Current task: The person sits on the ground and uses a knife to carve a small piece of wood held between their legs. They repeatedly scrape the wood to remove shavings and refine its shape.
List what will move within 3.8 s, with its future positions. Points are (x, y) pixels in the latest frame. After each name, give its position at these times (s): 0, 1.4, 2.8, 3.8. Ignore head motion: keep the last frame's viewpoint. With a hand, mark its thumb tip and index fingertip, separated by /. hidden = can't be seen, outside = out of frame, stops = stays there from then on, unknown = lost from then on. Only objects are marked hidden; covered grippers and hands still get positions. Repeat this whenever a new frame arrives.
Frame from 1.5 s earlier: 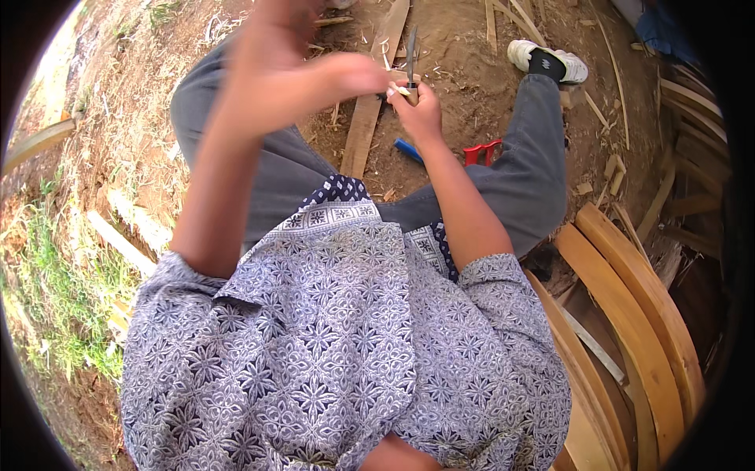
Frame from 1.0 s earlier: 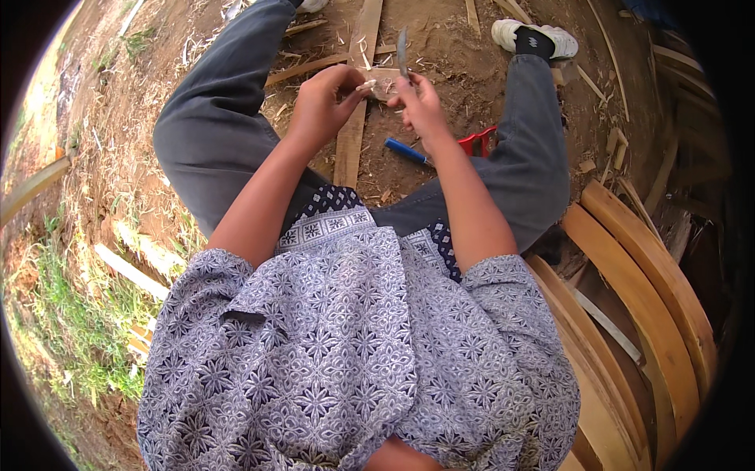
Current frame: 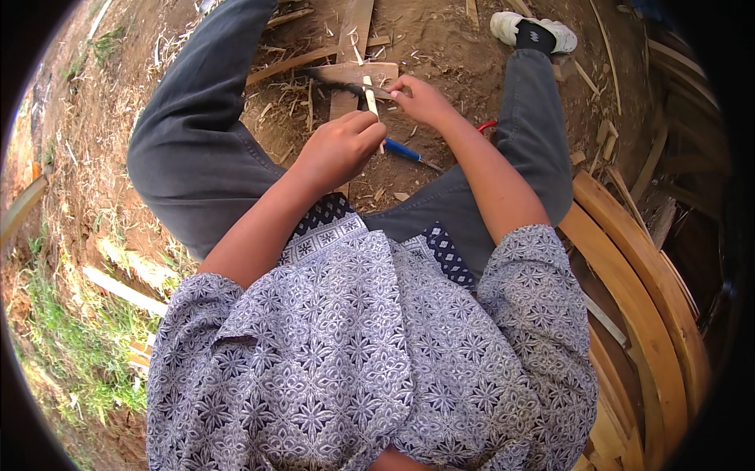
carving knife: (383, 92) (378, 89) (367, 87) (369, 82)
left hand: (375, 144)/(372, 139) (393, 149)/(384, 141) (389, 137)/(374, 139) (384, 126)/(373, 129)
right hand: (391, 96)/(389, 91) (378, 92)/(391, 95) (369, 88)/(384, 94) (370, 84)/(384, 89)

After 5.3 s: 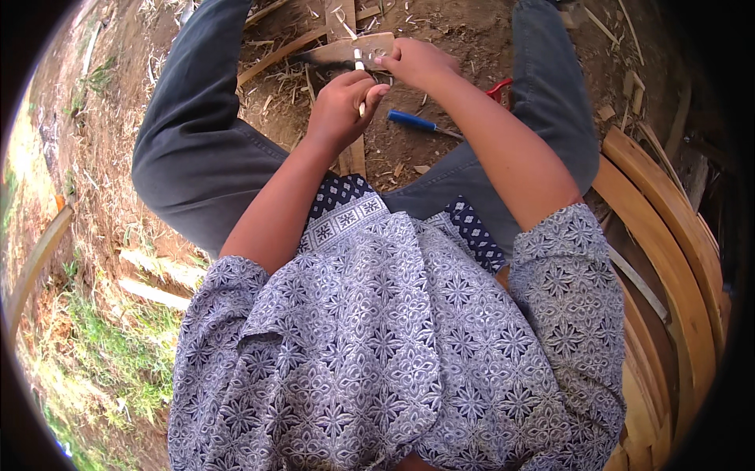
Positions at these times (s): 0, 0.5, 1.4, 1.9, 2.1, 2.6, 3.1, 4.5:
left hand: (388, 90)/(377, 93) (395, 95)/(378, 98) (396, 99)/(380, 103) (394, 95)/(381, 98) (395, 98)/(384, 100) (403, 99)/(383, 104) (398, 93)/(384, 101) (404, 98)/(390, 103)

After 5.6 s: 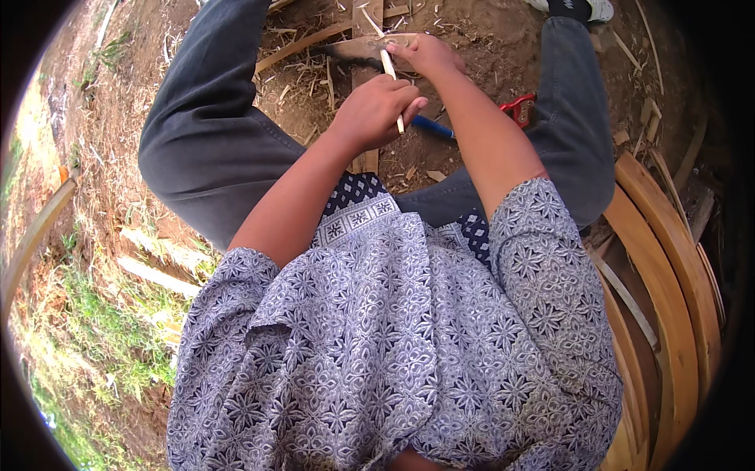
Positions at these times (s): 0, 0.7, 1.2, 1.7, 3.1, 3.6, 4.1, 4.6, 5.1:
carving knife: (390, 48) (395, 63) (393, 53) (391, 51) (395, 54) (394, 63) (392, 52) (395, 64) (388, 52)
left hand: (423, 104)/(407, 106) (427, 109)/(410, 111) (429, 111)/(411, 112) (423, 111)/(403, 114) (422, 104)/(401, 105) (421, 95)/(397, 102) stops
right hand: (387, 54)/(412, 62) (396, 67)/(425, 62) (393, 59)/(418, 63) (393, 55)/(421, 58) (397, 55)/(424, 65) (398, 65)/(425, 72) (394, 53)/(421, 64) (403, 66)/(435, 74) (393, 54)/(419, 58)

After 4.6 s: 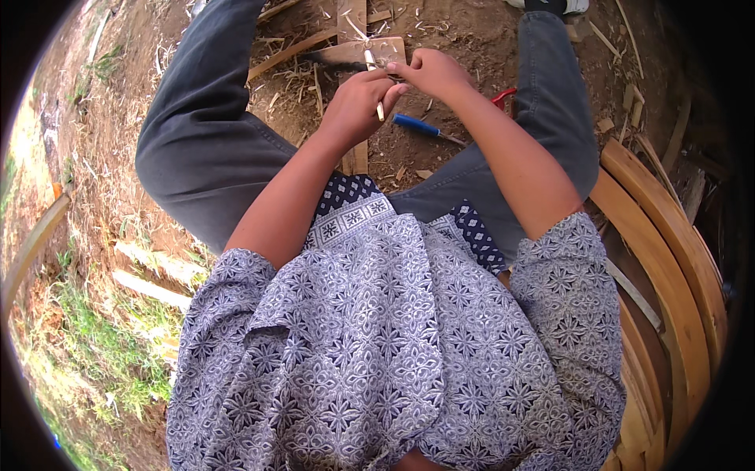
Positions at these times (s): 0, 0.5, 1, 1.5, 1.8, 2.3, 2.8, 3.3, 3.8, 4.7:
right hand: (390, 68)/(422, 75) (380, 58)/(405, 61) (387, 69)/(411, 69) (384, 59)/(405, 60) (386, 57)/(405, 56) (383, 62)/(412, 63) (381, 55)/(407, 57) (383, 63)/(422, 67) (379, 60)/(410, 54) (381, 66)/(401, 61)

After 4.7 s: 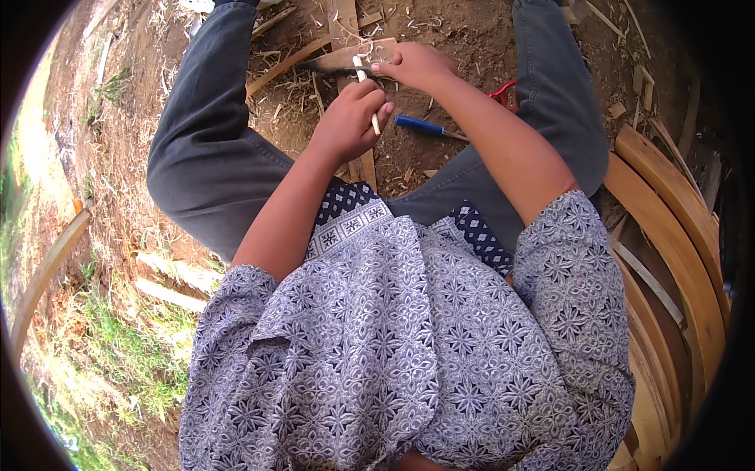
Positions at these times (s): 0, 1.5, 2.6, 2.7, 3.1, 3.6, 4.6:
small pale wooden stick: (367, 92) (329, 79) (341, 86) (343, 84) (341, 84) (351, 80) (326, 76)
carving knife: (369, 67) (373, 85) (367, 82) (370, 81) (372, 80) (354, 88) (351, 75)
left hand: (392, 106)/(379, 107) (322, 81)/(307, 75) (333, 97)/(316, 99) (338, 96)/(321, 99) (336, 93)/(321, 96) (343, 97)/(328, 96) (325, 73)/(307, 78)
right hand: (377, 71)/(398, 63) (375, 98)/(374, 83) (378, 87)/(385, 103) (379, 86)/(387, 102) (383, 85)/(390, 93) (362, 99)/(365, 91) (349, 86)/(353, 81)

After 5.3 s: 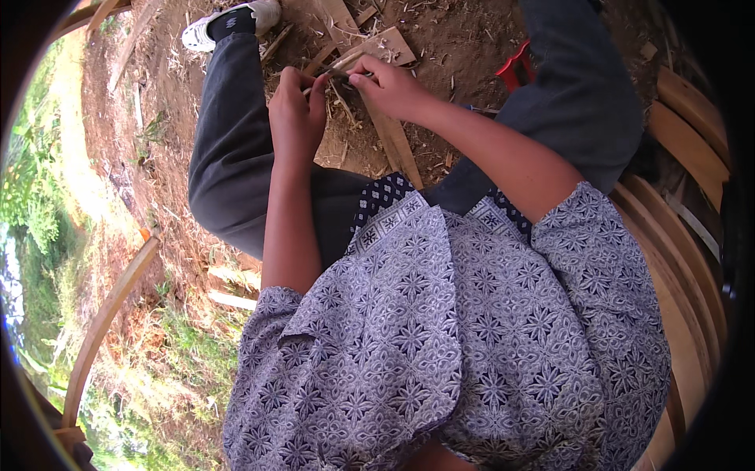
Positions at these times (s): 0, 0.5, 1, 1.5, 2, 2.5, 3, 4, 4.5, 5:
small pale wooden stick: (329, 75) (331, 73) (354, 89) (364, 78) (374, 71) stops
carving knife: (342, 73) (361, 65) (371, 66) (380, 71) (391, 61) (385, 68) (382, 59) (377, 68) (381, 54) (383, 56)
left hand: (324, 78)/(309, 86) (329, 79)/(313, 87) (367, 96)/(354, 89) (381, 103)/(372, 98) (391, 96)/(383, 88) (392, 98)/(384, 94) (385, 105)/(381, 103) (384, 105)/(380, 100) (383, 111)/(380, 102) (383, 97)/(378, 89)
right hand: (355, 77)/(361, 73) (370, 70)/(374, 67) (387, 76)/(375, 65) (387, 74)/(403, 71) (394, 64)/(430, 80) (384, 70)/(427, 77) (379, 63)/(416, 63) (378, 70)/(422, 70) (377, 59)/(416, 54) (381, 61)/(419, 56)

